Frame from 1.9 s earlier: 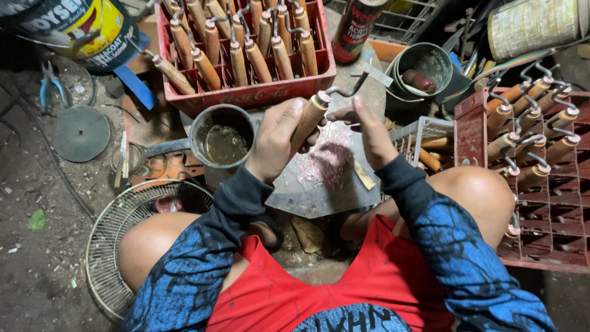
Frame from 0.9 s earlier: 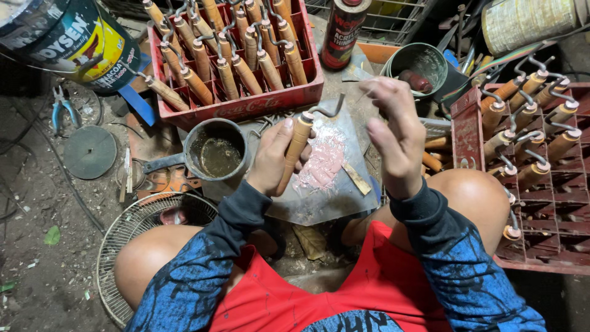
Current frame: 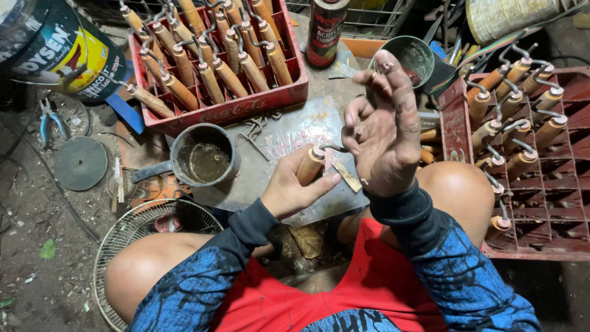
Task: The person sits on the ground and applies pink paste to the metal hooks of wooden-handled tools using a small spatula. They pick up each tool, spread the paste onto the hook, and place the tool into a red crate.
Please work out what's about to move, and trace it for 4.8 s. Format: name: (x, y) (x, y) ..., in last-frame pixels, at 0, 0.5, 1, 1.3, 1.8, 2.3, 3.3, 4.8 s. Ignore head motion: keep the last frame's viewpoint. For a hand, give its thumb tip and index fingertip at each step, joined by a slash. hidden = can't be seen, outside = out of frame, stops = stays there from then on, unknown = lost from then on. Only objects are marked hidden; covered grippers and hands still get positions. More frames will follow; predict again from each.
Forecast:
wooden-handled hook tool: (311, 166) (310, 173) (308, 173) (255, 136) (145, 106) (163, 112) (250, 129) (285, 155)
left hand: (336, 181)/(331, 165) (333, 186)/(329, 186) (331, 184)/(319, 184) (281, 142)/(274, 132) (174, 110)/(164, 110) (186, 114)/(176, 113) (256, 146)/(247, 124) (289, 169)/(283, 145)
right hand: (412, 102)/(384, 58) (405, 133)/(368, 65) (407, 124)/(358, 64) (338, 112)/(329, 101) (210, 168)/(200, 160) (230, 167)/(215, 154) (307, 210)/(281, 188) (310, 189)/(304, 134)

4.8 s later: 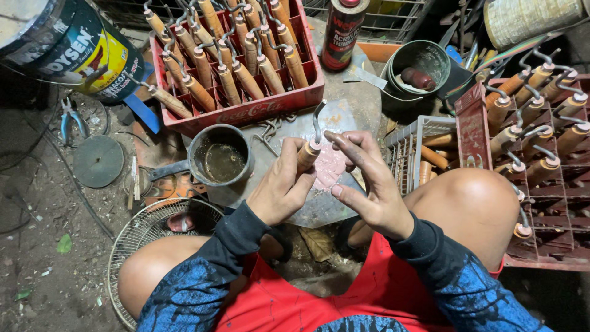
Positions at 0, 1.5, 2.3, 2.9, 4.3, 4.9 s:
wooden-handled hook tool: (307, 158) (310, 159) (311, 158) (314, 157) (328, 133) (329, 134)
left hand: (311, 172)/(306, 148) (310, 178)/(307, 156) (308, 175)/(306, 153) (323, 159)/(322, 138) (339, 145)/(320, 128) (343, 142)/(321, 137)
right hand: (334, 193)/(329, 138) (337, 188)/(325, 144) (342, 184)/(323, 144) (349, 167)/(373, 109) (335, 157)/(388, 102) (333, 160)/(384, 101)

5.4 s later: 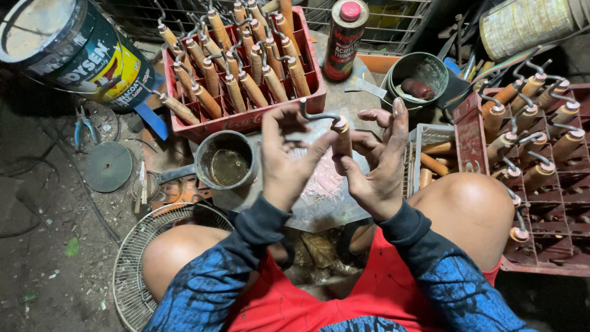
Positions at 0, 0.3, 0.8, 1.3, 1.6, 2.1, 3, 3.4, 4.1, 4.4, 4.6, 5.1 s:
wooden-handled hook tool: (341, 141) (341, 142) (344, 143) (345, 142) (344, 138) (343, 140) (393, 122) (385, 130) (366, 131) (346, 140) (339, 142) (340, 148)
left hand: (333, 136)/(301, 110) (298, 113)/(295, 102) (302, 118)/(297, 107) (304, 117)/(298, 106) (347, 150)/(331, 122) (348, 153)/(333, 130) (324, 134)/(320, 118) (324, 132)/(322, 122) (349, 150)/(346, 136) (349, 151)/(337, 136) (343, 151)/(332, 137) (342, 153)/(337, 136)
right hand: (341, 162)/(395, 102) (341, 162)/(399, 101) (343, 162)/(400, 102) (345, 161)/(402, 101) (347, 159)/(401, 102) (344, 159)/(398, 95) (392, 137)/(464, 55) (386, 146)/(448, 61) (365, 148)/(435, 84) (350, 156)/(411, 104) (346, 162)/(398, 106) (344, 161)/(399, 99)

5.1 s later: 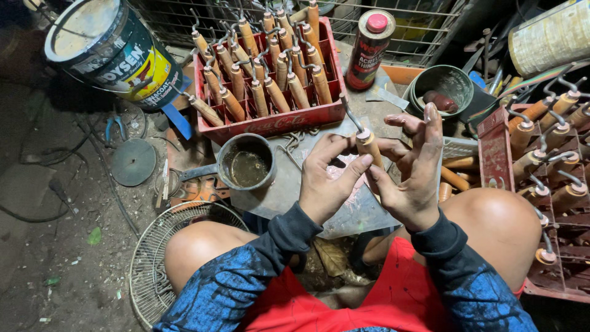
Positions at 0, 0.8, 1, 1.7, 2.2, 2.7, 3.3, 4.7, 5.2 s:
wooden-handled hook tool: (370, 153) (371, 148) (435, 133) outside outside outside stops
left hand: (368, 159)/(363, 143) (368, 161)/(365, 138) (378, 167)/(375, 144) (385, 175)/(383, 156) (383, 177)/(381, 159) (383, 179)/(381, 162) (366, 152)/(365, 131) (404, 204)/(386, 212) (375, 231)/(369, 222)
right hand: (368, 167)/(429, 109) (372, 166)/(434, 103) (442, 150)/(542, 86) outside outside outside outside (413, 133)/(409, 117) (399, 141)/(392, 123)

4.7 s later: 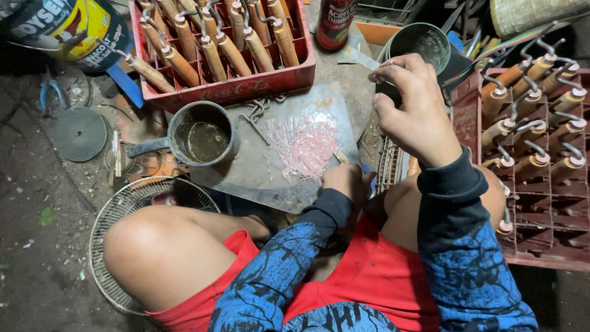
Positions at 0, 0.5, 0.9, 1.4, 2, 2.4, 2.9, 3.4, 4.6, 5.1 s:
bare bent metal hook: (255, 128) (255, 128) (255, 128) (255, 128) (255, 128) (255, 128) (263, 130) (274, 132) (276, 133) (269, 131)
left hand: (373, 174)/(356, 182) (344, 202)/(337, 193) (252, 172)/(246, 175) (238, 143)/(231, 141) (259, 103)/(260, 104) (256, 102)/(256, 105) (247, 116)/(241, 95) (248, 143)/(234, 140) (250, 145)/(237, 141) (242, 145)/(227, 140)
right hand: (379, 98)/(375, 79) (364, 107)/(357, 86) (324, 131)/(305, 117) (311, 160)/(293, 140) (316, 144)/(300, 121) (317, 140)/(302, 119) (324, 134)/(310, 105) (319, 153)/(299, 92) (325, 146)/(293, 101) (327, 148)/(301, 106)

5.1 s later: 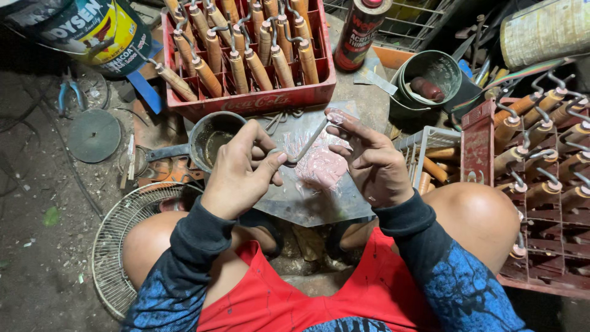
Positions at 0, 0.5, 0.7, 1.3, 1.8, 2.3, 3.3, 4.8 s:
bare bent metal hook: (309, 143) (313, 149) (315, 147) (317, 146) (321, 145) (328, 132) (337, 109) (396, 166)
left hand: (283, 155)/(269, 149) (288, 160)/(274, 156) (287, 158)/(275, 155) (289, 156)/(275, 152) (297, 158)/(284, 152) (300, 148)/(287, 148) (318, 141)/(314, 140) (372, 183)/(364, 185)
right hand: (363, 163)/(339, 121) (363, 163)/(330, 119) (367, 161)/(333, 118) (358, 170)/(330, 119) (353, 168)/(337, 116) (345, 177)/(319, 139) (392, 126)/(353, 116) (487, 108)/(445, 76)

